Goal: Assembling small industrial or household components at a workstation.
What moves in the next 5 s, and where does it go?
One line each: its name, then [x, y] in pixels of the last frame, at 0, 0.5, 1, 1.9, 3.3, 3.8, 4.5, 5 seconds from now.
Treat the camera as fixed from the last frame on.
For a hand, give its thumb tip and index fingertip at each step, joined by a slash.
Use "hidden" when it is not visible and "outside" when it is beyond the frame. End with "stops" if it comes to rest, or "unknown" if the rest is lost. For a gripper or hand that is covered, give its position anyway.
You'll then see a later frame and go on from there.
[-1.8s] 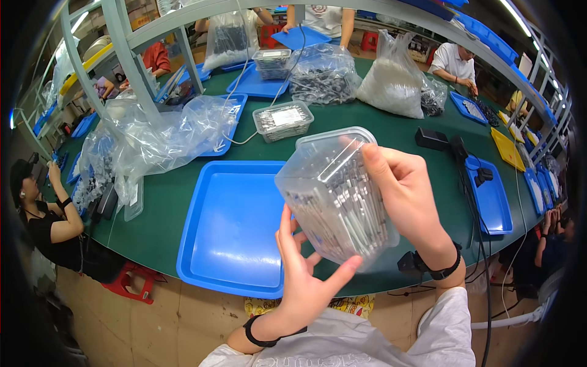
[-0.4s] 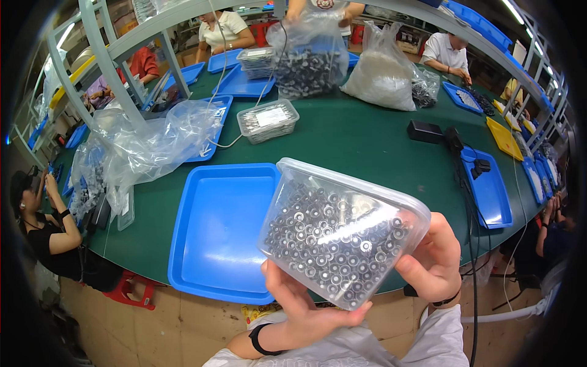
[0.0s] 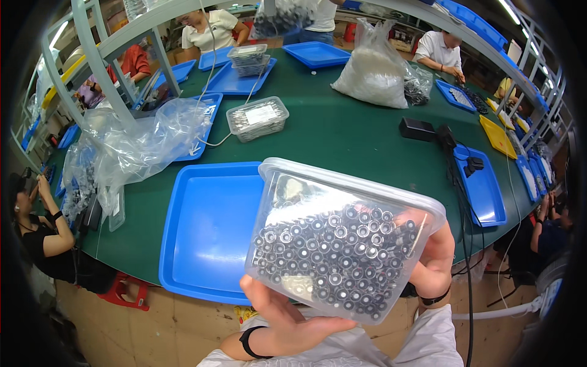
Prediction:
clear plastic box of white wires: [339, 244] [326, 237] [330, 231] [335, 234] [332, 235] [335, 238] stops
clear plastic lid with white label: [353, 183] [328, 229] [330, 228] [335, 231] [358, 162] [415, 97] outside outside
left hand: [358, 318]/[259, 262] [344, 284]/[288, 241] [340, 279]/[284, 242] [340, 274]/[289, 246] [342, 272]/[279, 242] [342, 278]/[289, 248] [347, 272]/[304, 243] [348, 274]/[306, 245]
right hand: [397, 266]/[400, 216] [371, 252]/[355, 257] [341, 278]/[333, 270] [328, 283]/[333, 260] [396, 140]/[408, 136] [463, 117]/[457, 123] outside outside

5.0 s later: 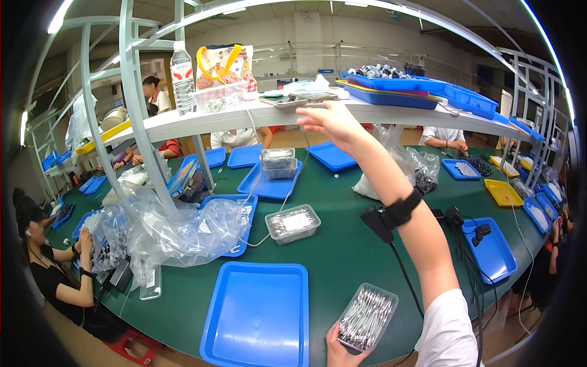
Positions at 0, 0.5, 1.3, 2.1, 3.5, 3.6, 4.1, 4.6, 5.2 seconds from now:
clear plastic box of white wires: [366, 317] [370, 312] [374, 311] [383, 302] [383, 302] [383, 302] [383, 302] [380, 304] [344, 310]
plastic bag of small white parts: [383, 170] [383, 170] [383, 172] [386, 179] [386, 183] [387, 183] [385, 183] [383, 183] [383, 194]
left hand: [374, 344]/[338, 325] [360, 346]/[332, 325] [364, 342]/[340, 322] [359, 347]/[341, 328] [302, 345]/[292, 334] [301, 344]/[290, 331] [364, 329]/[357, 321] [363, 324]/[358, 318] [322, 332]/[318, 326]
right hand: [309, 103]/[305, 104] [385, 226]/[388, 219] [385, 179]/[398, 171] [400, 177]/[404, 178] [392, 173]/[397, 179] [392, 176]/[398, 178] [381, 165]/[403, 156] [380, 157]/[391, 158] [394, 172]/[395, 175]

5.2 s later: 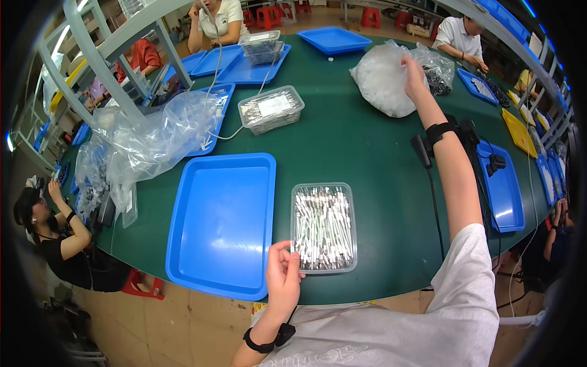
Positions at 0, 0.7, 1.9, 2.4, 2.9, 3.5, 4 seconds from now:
clear plastic box of white wires: [324, 228] [340, 227] [341, 228] [341, 228] [341, 230] [354, 239] [353, 238]
plastic bag of small white parts: [384, 81] [384, 86] [384, 88] [386, 90] [384, 90] [384, 94] [377, 100]
left hand: [298, 254]/[294, 244] [317, 254]/[312, 242] [317, 259]/[309, 237] [317, 259]/[310, 238] [311, 260]/[308, 241] [322, 263]/[321, 246] [321, 261]/[323, 244]
right hand: [400, 59]/[401, 63] [400, 71]/[398, 74] [403, 77]/[397, 78] [404, 78]/[398, 79] [404, 80]/[398, 81] [381, 100]/[379, 99] [356, 110]/[352, 108]

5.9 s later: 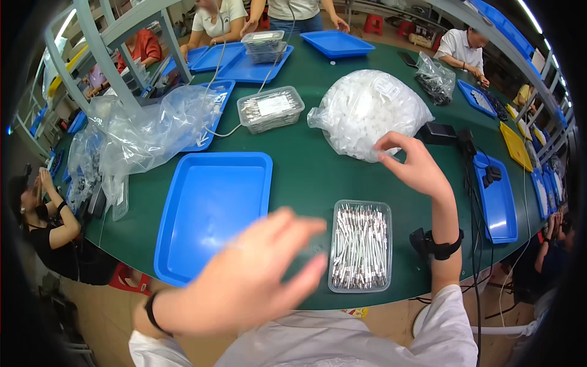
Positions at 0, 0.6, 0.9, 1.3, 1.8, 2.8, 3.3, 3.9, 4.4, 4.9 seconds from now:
left hand: [314, 269]/[318, 233] [312, 156]/[327, 135] [317, 147]/[310, 134] [294, 148]/[299, 143] [315, 175]/[320, 162] [324, 141]/[329, 128] [358, 130]/[354, 128] [354, 132]/[353, 129] [350, 132]/[347, 133] [345, 123]/[344, 123]
right hand: [385, 159]/[383, 151] [410, 191]/[405, 190] [413, 193]/[409, 191] [428, 187]/[422, 185] [436, 181]/[436, 179] [387, 137]/[382, 141] [370, 134]/[375, 121] [367, 137]/[365, 131] [358, 134]/[357, 133] [353, 120]/[354, 120]

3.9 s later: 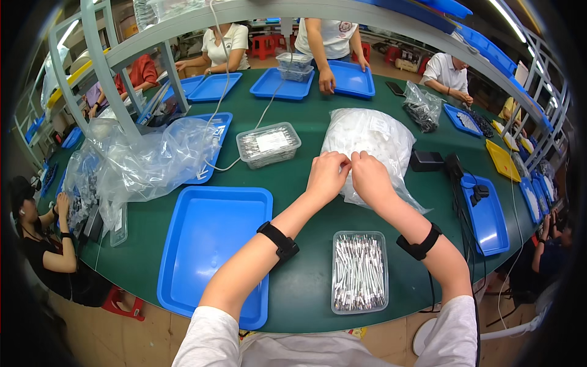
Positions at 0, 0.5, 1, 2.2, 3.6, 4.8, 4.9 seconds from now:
metal tweezers: hidden hidden hidden hidden [430, 299] [328, 192] [327, 192]
left hand: [347, 167]/[346, 164] [343, 167]/[340, 167] [338, 159]/[338, 158] [336, 132]/[332, 149] [299, 195]/[301, 193] [303, 197]/[306, 198] [303, 197]/[306, 199]
right hand: [359, 171]/[357, 165] [351, 167]/[350, 166] [346, 155]/[346, 154] [340, 143]/[334, 151] [444, 308]/[443, 305] [336, 198]/[345, 197] [335, 198]/[345, 197]

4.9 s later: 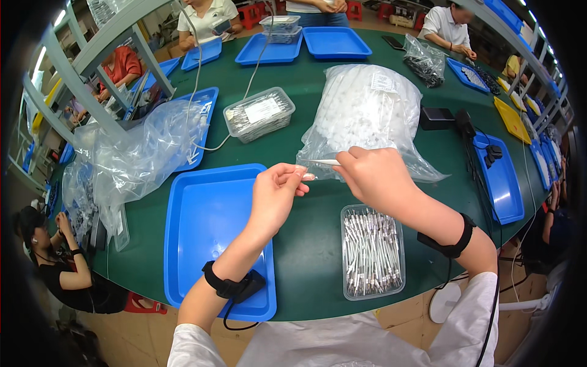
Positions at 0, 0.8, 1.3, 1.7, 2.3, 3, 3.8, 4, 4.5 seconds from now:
plastic bag of small white parts: [367, 117] [369, 117] [369, 114] [372, 123] [370, 123] [370, 123] [378, 122] stops
metal tweezers: [330, 162] [306, 142] [313, 123] [388, 142] [473, 172] [465, 201] stops
left hand: [303, 170]/[307, 171] [309, 161]/[309, 162] [325, 131]/[331, 142] [338, 151]/[337, 160] [307, 157]/[306, 160] [320, 167]/[320, 167] [307, 138]/[304, 159] [312, 141]/[303, 166] [315, 127]/[310, 133]
right hand: [339, 169]/[351, 167] [318, 149]/[326, 155] [318, 130]/[330, 140] [337, 94]/[340, 108] [476, 186]/[477, 192] [405, 184]/[415, 171] [315, 172]/[321, 164] [331, 171]/[329, 165] [336, 154]/[342, 154]

